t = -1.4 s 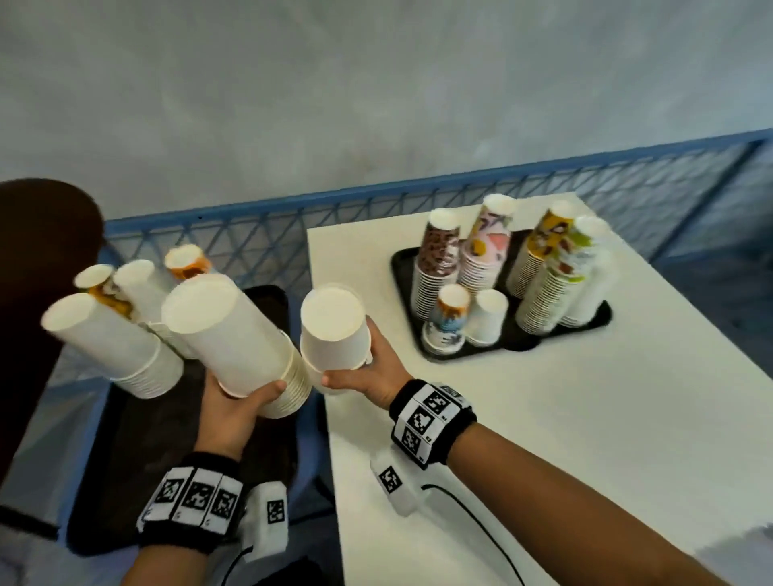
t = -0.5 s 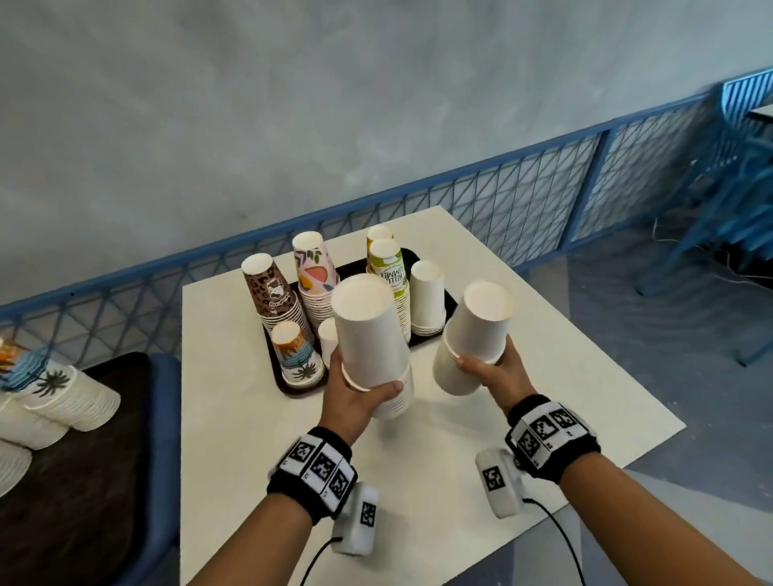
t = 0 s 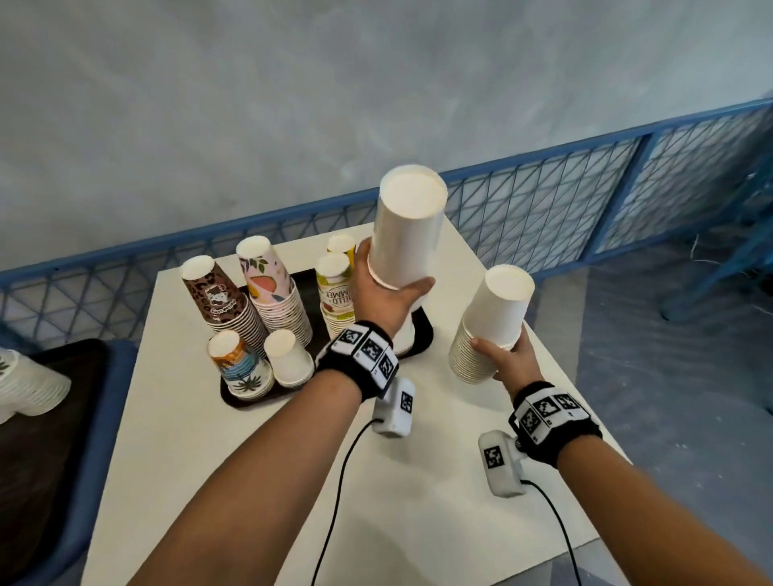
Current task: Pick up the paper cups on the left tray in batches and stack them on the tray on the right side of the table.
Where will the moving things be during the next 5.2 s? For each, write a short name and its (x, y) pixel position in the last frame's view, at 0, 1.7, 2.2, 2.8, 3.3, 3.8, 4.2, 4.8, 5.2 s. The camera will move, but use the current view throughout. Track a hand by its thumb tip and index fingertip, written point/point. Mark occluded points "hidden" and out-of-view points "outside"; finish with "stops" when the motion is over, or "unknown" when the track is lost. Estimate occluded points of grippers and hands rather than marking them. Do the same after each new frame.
large white paper cup stack: (405, 242) (399, 294) stops
small white paper cup stack: (492, 323) hidden hidden (280, 335) stops
palm-print paper cup stack: (27, 385) (27, 385) (27, 385) (27, 385) (27, 385) (10, 366) (22, 365) (8, 373) outside

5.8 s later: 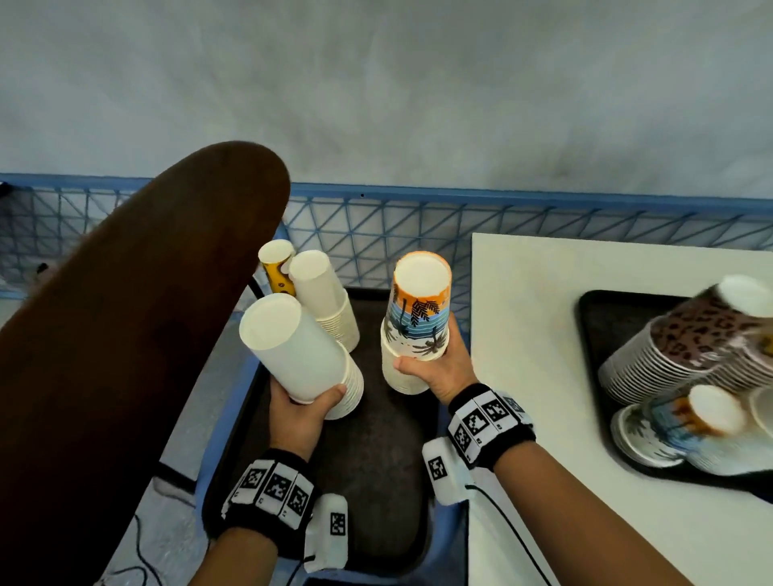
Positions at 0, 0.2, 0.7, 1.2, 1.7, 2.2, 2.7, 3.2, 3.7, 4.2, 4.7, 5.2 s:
palm-print paper cup stack: (417, 323) (491, 341) outside outside (722, 402) (730, 396) stops
large white paper cup stack: (301, 355) (350, 362) (560, 441) (638, 464) (611, 421) outside hidden hidden hidden outside stops
yellow patterned paper cup stack: (278, 268) (278, 268) (278, 268) (278, 268) (278, 268) (278, 268) (278, 268) (278, 268) (278, 268) (278, 268) (278, 268) (283, 284)
left hand: (342, 390)/(295, 357) (391, 408)/(346, 363) (646, 527)/(532, 420) (729, 568)/(598, 438) (677, 507)/(587, 410) outside unknown
right hand: (389, 372)/(414, 311) (456, 395)/(482, 325) (712, 461)/outside (730, 424)/outside (675, 423)/(712, 393) (771, 559)/(752, 521) unknown

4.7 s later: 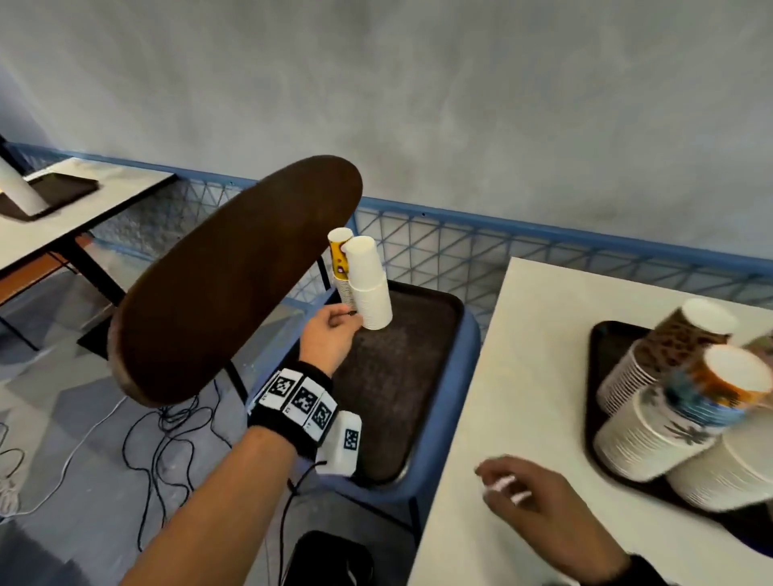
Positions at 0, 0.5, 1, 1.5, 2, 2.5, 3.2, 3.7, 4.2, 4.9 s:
yellow patterned paper cup stack: (342, 261) (341, 261) (344, 265) (347, 291) (338, 293) (331, 293) (433, 309) (676, 484) outside outside
small white paper cup stack: (368, 283) (368, 283) (372, 282) (379, 289) (376, 292) (372, 291) (504, 327) outside outside outside

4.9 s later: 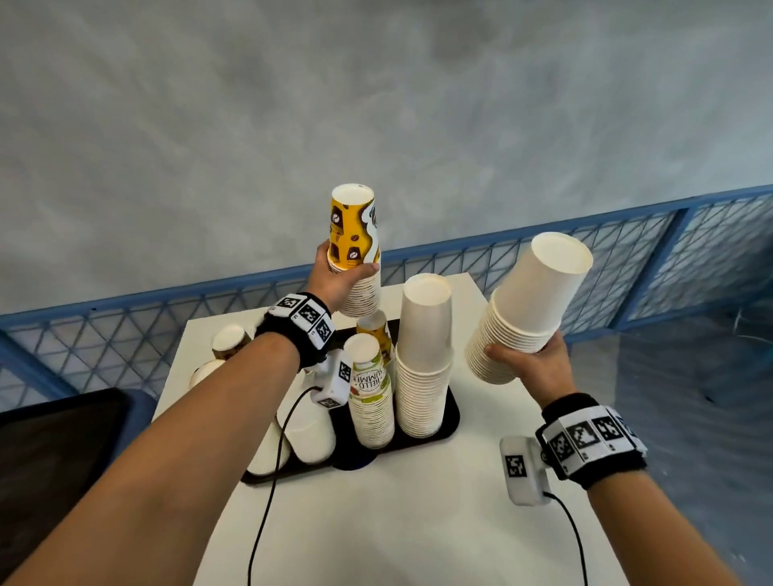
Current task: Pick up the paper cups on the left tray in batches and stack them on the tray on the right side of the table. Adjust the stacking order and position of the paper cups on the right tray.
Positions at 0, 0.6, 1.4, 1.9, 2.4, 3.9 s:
yellow patterned paper cup stack: (355, 248) (369, 308) (375, 301) stops
small white paper cup stack: (528, 308) (527, 313) hidden hidden (276, 368) (276, 368)
left hand: (378, 263)/(342, 239) (380, 315)/(368, 295) unknown

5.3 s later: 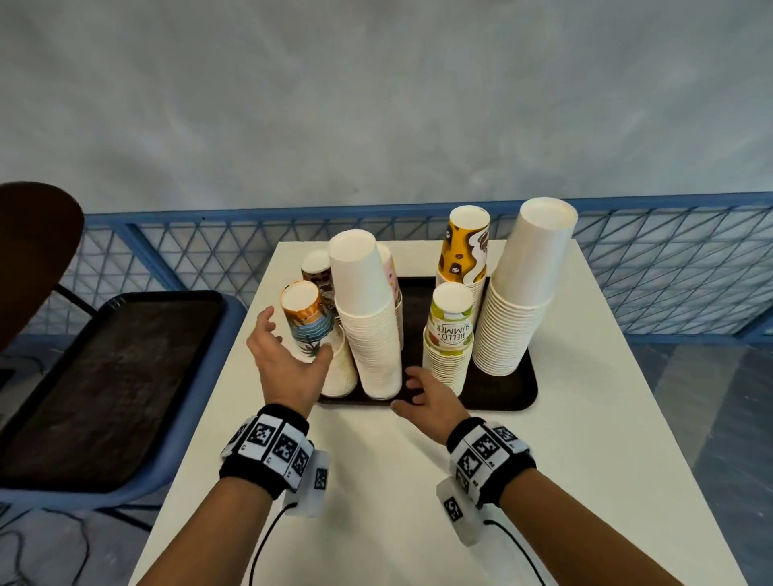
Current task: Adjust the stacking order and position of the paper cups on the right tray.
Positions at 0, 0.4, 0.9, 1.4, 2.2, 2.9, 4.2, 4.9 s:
palm-print paper cup stack: (316, 337) (317, 335) (334, 335) (335, 337) (334, 331) (334, 324) (328, 292) (323, 291)
small white paper cup stack: (366, 308) (366, 305) (378, 304) stops
leopard-print paper cup stack: (319, 273) (319, 273) (319, 273) (319, 273) (321, 272) (331, 251) (333, 232) (333, 232)
left hand: (329, 346)/(274, 310) (341, 352)/(308, 306) (350, 354)/(326, 317) (305, 315)/(292, 297) (330, 305)/(324, 271) (343, 272)/(329, 242) (343, 317)/(321, 282) (405, 361)/(373, 312)
right hand: (393, 404)/(405, 372) (346, 367)/(400, 321) (365, 355)/(405, 324) (369, 397)/(389, 396) (319, 371)/(359, 347) (315, 357)/(359, 334) (374, 396)/(408, 370) (375, 384)/(409, 355)

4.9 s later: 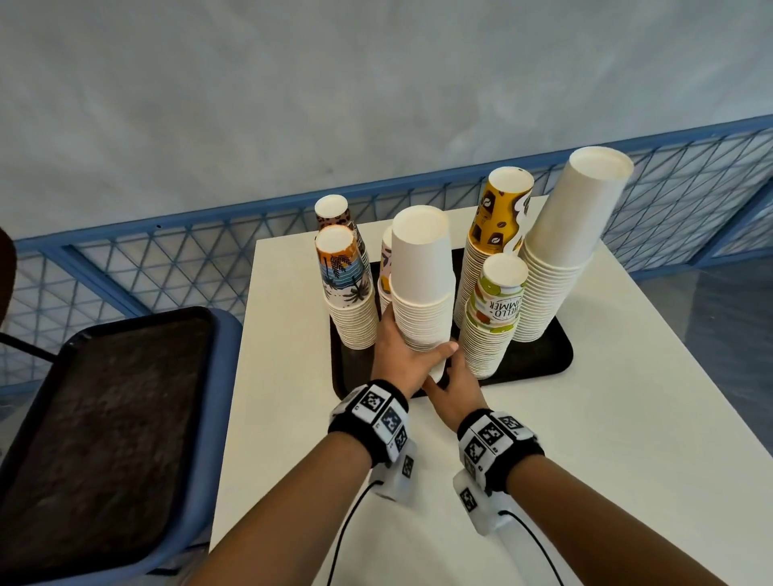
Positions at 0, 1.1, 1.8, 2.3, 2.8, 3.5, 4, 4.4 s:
small white paper cup stack: (423, 286) (468, 281) (484, 273) stops
pink fruit-print paper cup stack: (386, 268) (386, 268) (386, 268) (386, 268) (402, 276) (390, 237) (386, 225) (384, 223)
green lettered paper cup stack: (492, 314) (519, 313) (531, 307) stops
left hand: (458, 346)/(406, 300) (491, 334)/(441, 287) (422, 325)/(391, 302) (375, 277)/(310, 244) (360, 282)/(321, 248) (359, 284)/(331, 247) (358, 286)/(331, 248) (359, 289)/(325, 251)
right hand: (420, 375)/(446, 338) (496, 342)/(538, 299) (510, 374)/(533, 361) (392, 365)/(415, 324) (382, 320)/(442, 291) (380, 277)/(419, 253) (376, 266)/(413, 242) (381, 288)/(413, 266)

